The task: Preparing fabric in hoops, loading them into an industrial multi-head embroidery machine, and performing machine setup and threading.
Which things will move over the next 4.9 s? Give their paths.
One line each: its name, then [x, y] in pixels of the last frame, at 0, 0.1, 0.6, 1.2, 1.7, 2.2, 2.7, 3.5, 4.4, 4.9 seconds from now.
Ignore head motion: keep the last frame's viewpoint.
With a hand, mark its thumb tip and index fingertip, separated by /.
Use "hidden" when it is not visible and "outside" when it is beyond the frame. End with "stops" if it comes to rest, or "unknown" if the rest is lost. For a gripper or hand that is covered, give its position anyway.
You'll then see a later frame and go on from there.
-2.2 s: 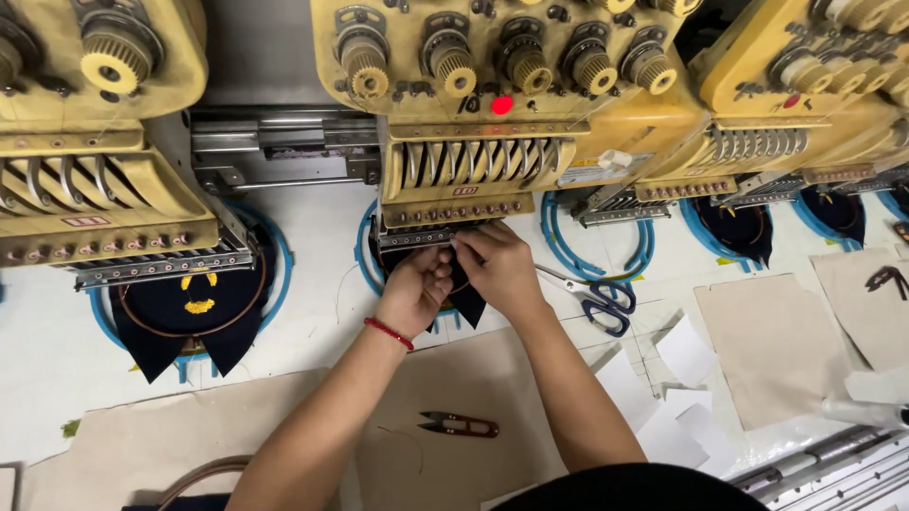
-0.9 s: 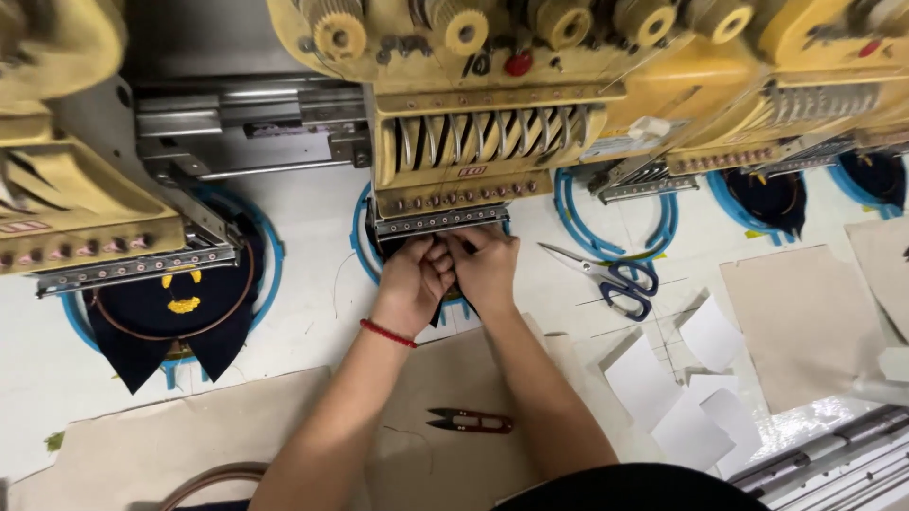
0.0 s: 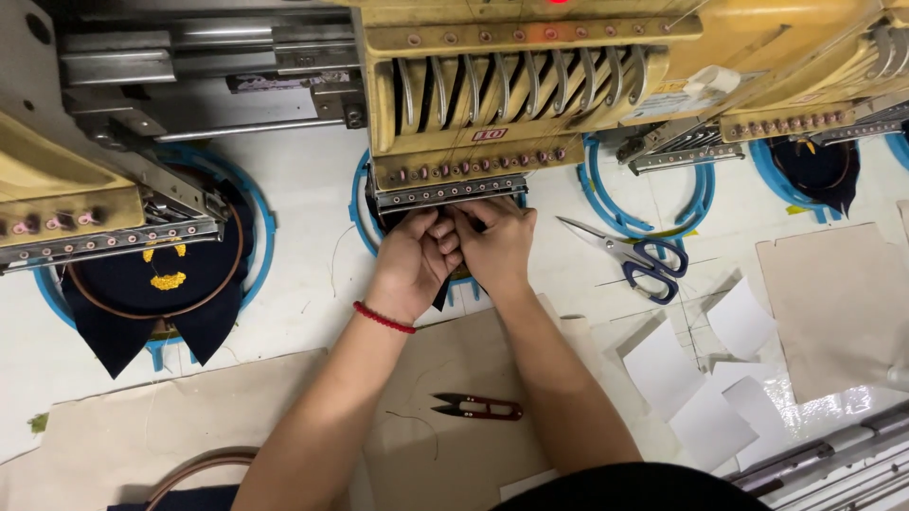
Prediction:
left hand: [436, 211]/[432, 219] [436, 211]/[433, 220] [434, 212]/[432, 221] [435, 212]/[432, 220] [437, 211]/[440, 214] [436, 211]/[433, 218] [437, 212]/[432, 220] [439, 211]/[434, 218] [443, 197]/[442, 210] [390, 220]/[388, 219]
right hand: [456, 208]/[453, 208] [456, 208]/[453, 208] [456, 208]/[453, 205] [456, 209]/[454, 206] [456, 204]/[457, 205] [455, 208]/[453, 208] [454, 210]/[452, 208] [457, 208]/[454, 207] [457, 200]/[461, 203] [458, 319]/[463, 302]

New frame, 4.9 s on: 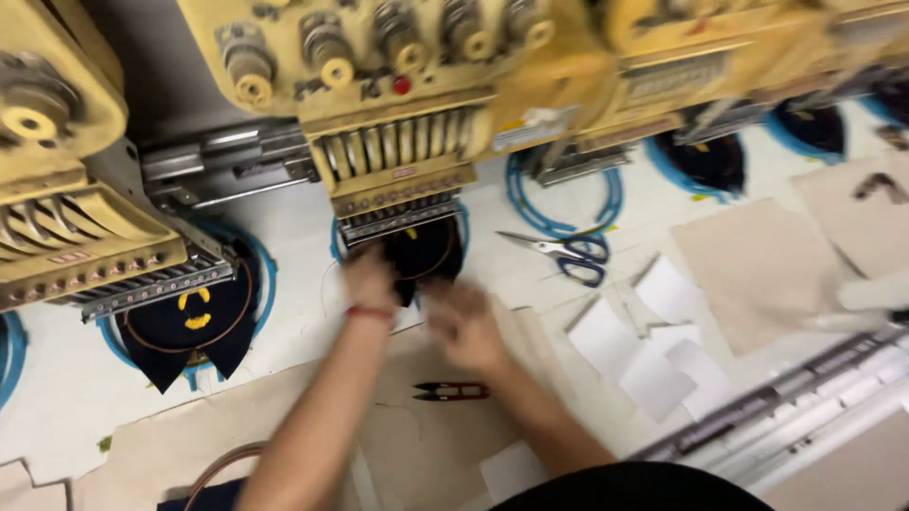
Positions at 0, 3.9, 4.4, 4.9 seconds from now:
left hand: [368, 263]/[367, 263] [211, 406]/[191, 389] [220, 371]/[223, 372] [273, 403]/[260, 381]

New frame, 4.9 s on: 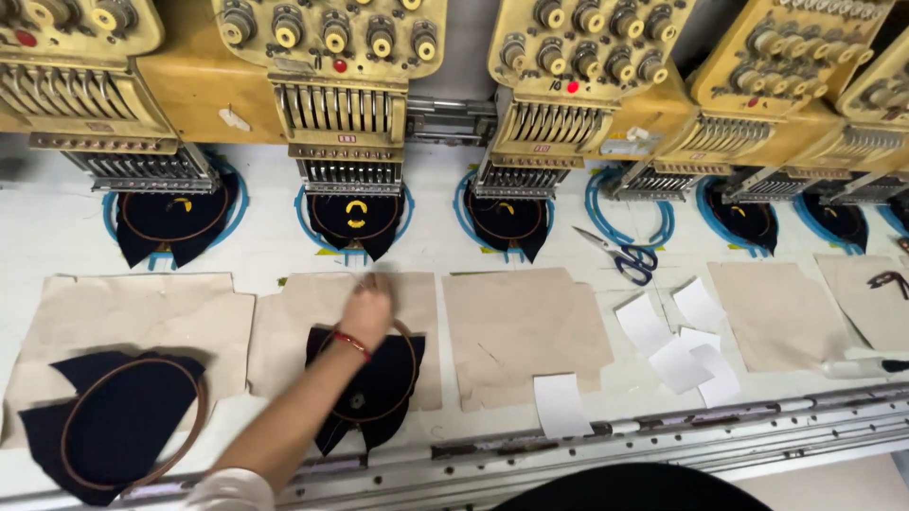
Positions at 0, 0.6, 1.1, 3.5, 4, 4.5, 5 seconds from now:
red thread snips: hidden hidden [405, 293] hidden hidden outside outside
left hand: [382, 299]/[379, 279] [339, 255]/[346, 255] [326, 252]/[332, 252] outside/[510, 508] [335, 449]/[331, 443] outside [108, 354]/[116, 334]
right hand: [624, 495]/[617, 477] [606, 443]/[600, 427] [415, 304]/[410, 282] unknown

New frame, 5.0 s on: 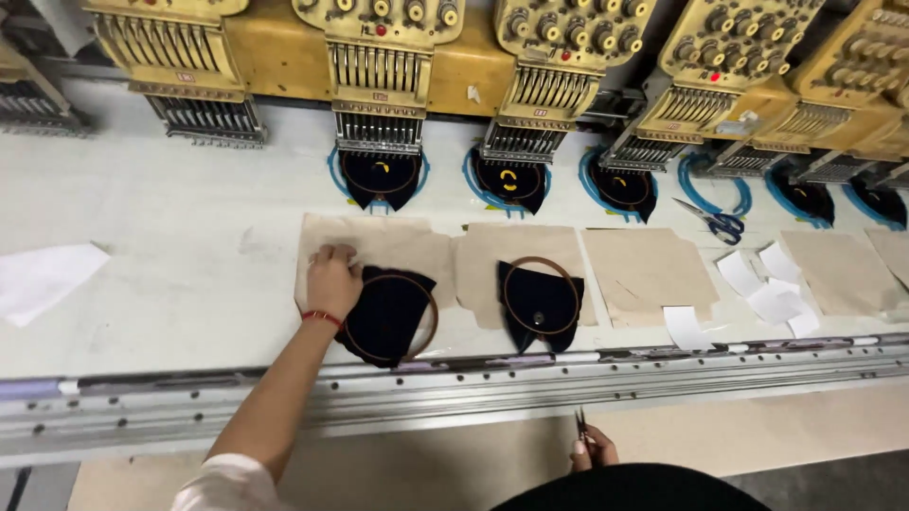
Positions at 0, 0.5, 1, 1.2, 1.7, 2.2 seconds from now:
red thread snips: [584, 433] [568, 420] [551, 407] [552, 406] [617, 487] [687, 467]
left hand: [354, 267]/[358, 253] [380, 269]/[386, 241] [452, 271]/[465, 244] [483, 264]/[496, 241] [572, 261]/[583, 246] [632, 329]/[646, 306]

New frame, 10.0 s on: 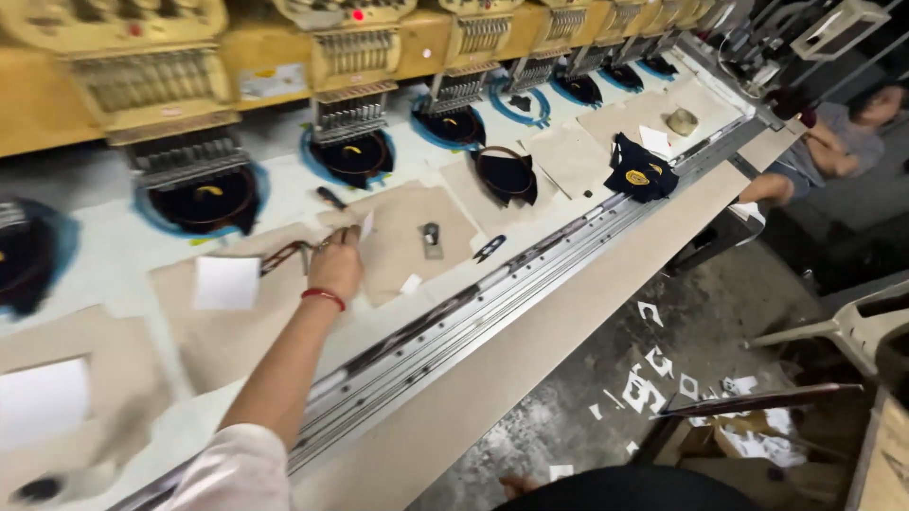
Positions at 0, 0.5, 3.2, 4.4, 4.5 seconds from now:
white backing paper square: [365, 227] [347, 224] stops
left hand: [354, 259]/[352, 230] [390, 300]/[396, 285] [599, 338]/[595, 329] [412, 312]/[432, 306] [410, 313]/[424, 307]

